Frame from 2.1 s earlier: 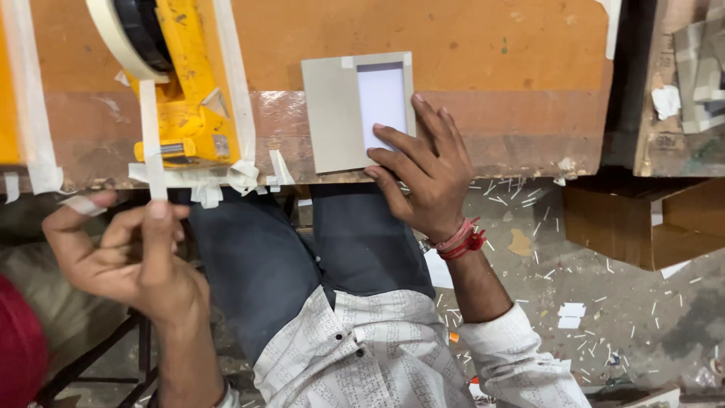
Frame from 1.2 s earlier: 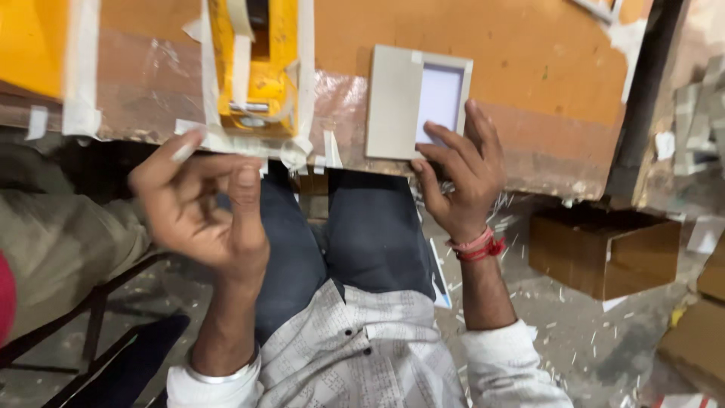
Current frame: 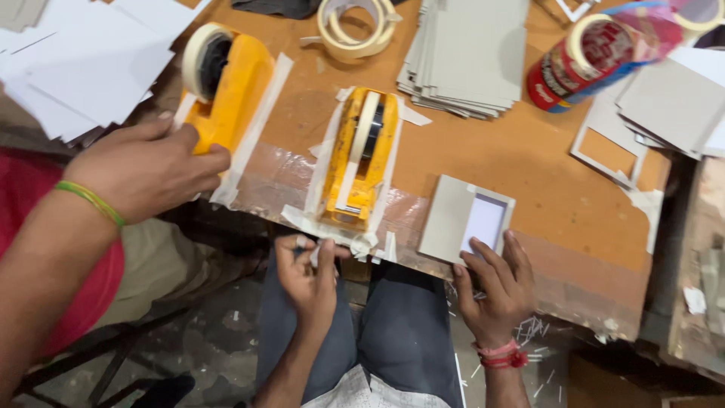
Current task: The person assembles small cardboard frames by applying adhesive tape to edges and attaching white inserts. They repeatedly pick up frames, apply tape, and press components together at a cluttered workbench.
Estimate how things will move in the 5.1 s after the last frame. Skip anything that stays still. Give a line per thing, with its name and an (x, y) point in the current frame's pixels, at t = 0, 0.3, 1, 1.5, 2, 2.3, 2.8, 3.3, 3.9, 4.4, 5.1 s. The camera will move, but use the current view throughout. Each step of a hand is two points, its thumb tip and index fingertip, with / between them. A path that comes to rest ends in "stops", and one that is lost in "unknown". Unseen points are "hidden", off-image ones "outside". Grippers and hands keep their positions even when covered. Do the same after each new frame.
grey cardboard box frame with window: (466, 222) (466, 222) (466, 222) (466, 222) (466, 222) (466, 222) (465, 249) (461, 250) (453, 256) (448, 261) (439, 283)
small piece of masking tape: (300, 241) (257, 252) (276, 228) (244, 170) (279, 227) (245, 262) (380, 275) (371, 282) (361, 291) (362, 273) (377, 319)
small piece of masking tape: hidden hidden hidden (297, 157) (276, 200) (257, 252) hidden hidden (372, 273) (369, 256) (382, 281)
small piece of masking tape: hidden hidden hidden hidden hidden (308, 261) (425, 285) (423, 276) (422, 284) (412, 279) (417, 319)
left hand: (329, 244)/(311, 246) (287, 244)/(274, 249) (319, 232)/(278, 219) (339, 198)/(243, 166) (302, 228)/(266, 202) (306, 266)/(251, 244) (421, 288)/(389, 260) (423, 285)/(391, 260) (407, 305)/(368, 278) (408, 281)/(370, 260) (420, 321)/(384, 286)
right hand: (462, 262)/(467, 257) (463, 263)/(469, 259) (462, 264)/(467, 259) (460, 266)/(467, 260) (460, 265)/(466, 260) (455, 270)/(461, 262) (445, 287)/(452, 279) (442, 291)/(451, 283) (449, 291)/(451, 289) (428, 294)/(435, 293) (430, 322)/(439, 321)

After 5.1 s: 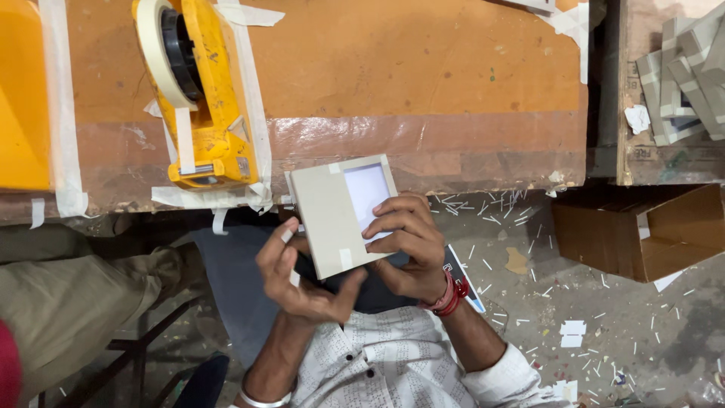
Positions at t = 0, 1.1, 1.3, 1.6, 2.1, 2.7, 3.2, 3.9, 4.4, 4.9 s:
grey cardboard box frame with window: (344, 215) (485, 140) (712, 61) hidden hidden hidden hidden hidden hidden hidden
grey and white die-cut card with window: outside outside outside outside outside outside outside (370, 107) (440, 89) (420, 85)
small piece of masking tape: (294, 278) hidden hidden hidden hidden hidden hidden (301, 221) (356, 253) (342, 203)
small piece of masking tape: (287, 235) hidden hidden hidden hidden hidden hidden (320, 197) hidden hidden
small piece of masking tape: (346, 258) (438, 204) (571, 146) hidden hidden hidden hidden hidden hidden hidden
left hand: (352, 258)/(283, 243) (329, 230)/(319, 221) (322, 216)/(313, 207) unknown
right hand: (366, 253)/(372, 250) (475, 233)/(497, 200) (614, 197)/(645, 155) unknown

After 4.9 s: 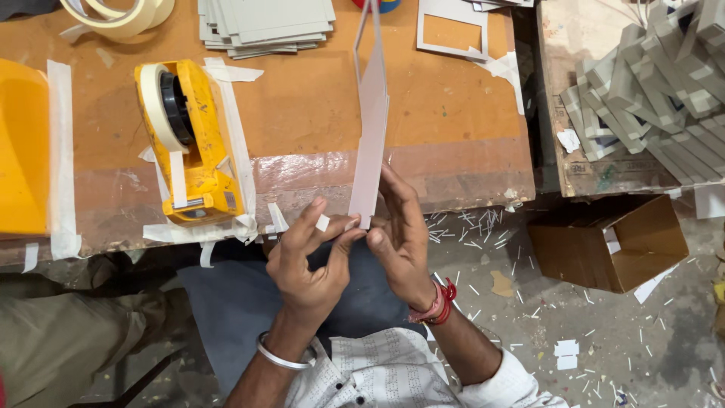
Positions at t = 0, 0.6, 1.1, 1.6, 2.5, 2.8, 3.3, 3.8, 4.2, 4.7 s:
grey and white die-cut card with window: (373, 122) (378, 131) (368, 131) (373, 130) (350, 129) (350, 132) (329, 155) (345, 159) (326, 144) (388, 137)
grey and white die-cut card with window: (370, 122) (377, 132) (364, 133) (360, 135) (334, 130) (335, 134) (209, 72) outside stops
small piece of masking tape: (323, 223) (335, 216) (340, 234) (361, 226) (350, 249) (347, 258) (352, 251) (356, 243) (360, 238) (329, 232)
left hand: (356, 228)/(320, 201) (357, 224)/(329, 194) (358, 221)/(335, 205) (359, 219)/(362, 199) (355, 230)/(353, 225) (352, 231)/(349, 230) (162, 151)/(126, 165) (338, 79)/(313, 39) (359, 236)/(354, 217) (350, 235)/(336, 224)
right hand: (371, 231)/(386, 168) (363, 232)/(390, 176) (366, 229)/(377, 202) (370, 234)/(371, 211) (360, 237)/(352, 237) (364, 240)/(362, 236) (388, 217)/(379, 216) (389, 219)/(378, 216) (384, 228)/(376, 223) (356, 244)/(413, 171)

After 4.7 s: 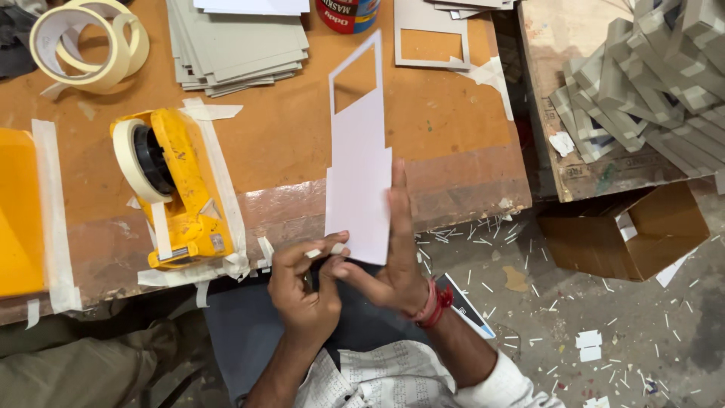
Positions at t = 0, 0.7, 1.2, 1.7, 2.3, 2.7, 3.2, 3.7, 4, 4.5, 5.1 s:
grey and white die-cut card with window: (358, 159) (314, 144) (324, 141) (331, 150) (347, 151) (340, 154) (329, 152) (323, 154) stops
small piece of masking tape: (313, 253) (243, 243) (279, 236) (286, 256) (295, 242) (278, 240) (271, 250) (264, 261) (263, 259) (296, 236) (279, 242)
small piece of masking tape: (338, 248) (281, 229) (313, 240) (331, 257) (340, 255) (331, 257) (308, 281) (325, 262) (325, 260) hidden hidden
left hand: (335, 252)/(318, 244) (303, 262)/(250, 236) (344, 259)/(283, 227) (350, 265)/(293, 240) (352, 262)/(304, 225) (347, 264)/(291, 226) (318, 279)/(302, 261) (325, 272)/(278, 250) (323, 270)/(277, 250) (334, 256)/(303, 232) (326, 248)/(278, 231)
right hand: (339, 265)/(388, 189) (301, 233)/(305, 222) (314, 237)/(323, 226) (309, 240)/(325, 221) (309, 229)/(344, 223) (303, 230)/(337, 226) (290, 226)/(327, 233) (287, 225)/(323, 231) (288, 225)/(321, 233) (297, 223)/(325, 229) (290, 234)/(317, 228)

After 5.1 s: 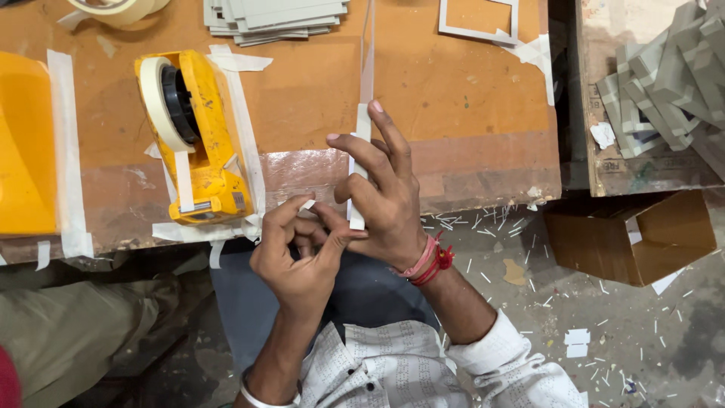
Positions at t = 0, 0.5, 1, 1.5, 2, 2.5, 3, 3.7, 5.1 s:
grey and white die-cut card with window: (364, 113) (364, 105) (374, 138) (402, 161) (364, 162) (369, 151) (364, 136) (352, 138) (331, 154)
small piece of masking tape: (307, 205) (304, 199) hidden hidden hidden hidden (283, 268) (308, 263) (323, 264)
left hand: (353, 217)/(307, 193) (364, 232)/(319, 194) (369, 238)/(327, 202) (355, 258)/(322, 233) (308, 236)/(291, 221) (318, 232)/(299, 215) (335, 255)/(289, 237) (346, 257)/(315, 235) (335, 256)/(319, 244)
right hand: (318, 197)/(349, 195) (317, 206)/(341, 200) (330, 231)/(342, 202) (335, 269)/(349, 227) (390, 247)/(413, 206) (358, 264)/(370, 215) (349, 257)/(355, 219) (356, 255)/(355, 228) (352, 253)/(356, 239)

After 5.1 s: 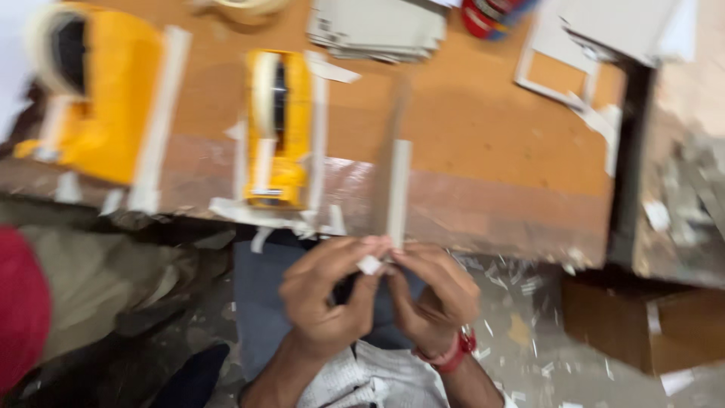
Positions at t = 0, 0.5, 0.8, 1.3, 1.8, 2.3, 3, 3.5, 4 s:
grey and white die-cut card with window: (397, 164) (396, 155) (400, 156) (392, 155) (390, 155) (398, 155) (396, 154) (420, 153) (423, 182)
small piece of masking tape: (369, 265) (353, 267) (357, 269) (347, 269) (374, 273) (372, 261) hidden hidden hidden
left hand: (380, 261)/(372, 244) (384, 263)/(363, 237) (386, 263)/(366, 239) (374, 261)/(354, 238) (375, 278)/(381, 279) (371, 267)/(383, 276) (372, 258)/(366, 264) (416, 276)/(407, 238) (326, 246)/(312, 216)
right hand: (392, 264)/(401, 251) (389, 264)/(407, 252) (388, 266)/(405, 254) (381, 265)/(388, 255) (378, 264)/(385, 253) (379, 265)/(385, 255) (371, 269)/(386, 255) (394, 263)/(420, 253) (462, 244)/(501, 214)

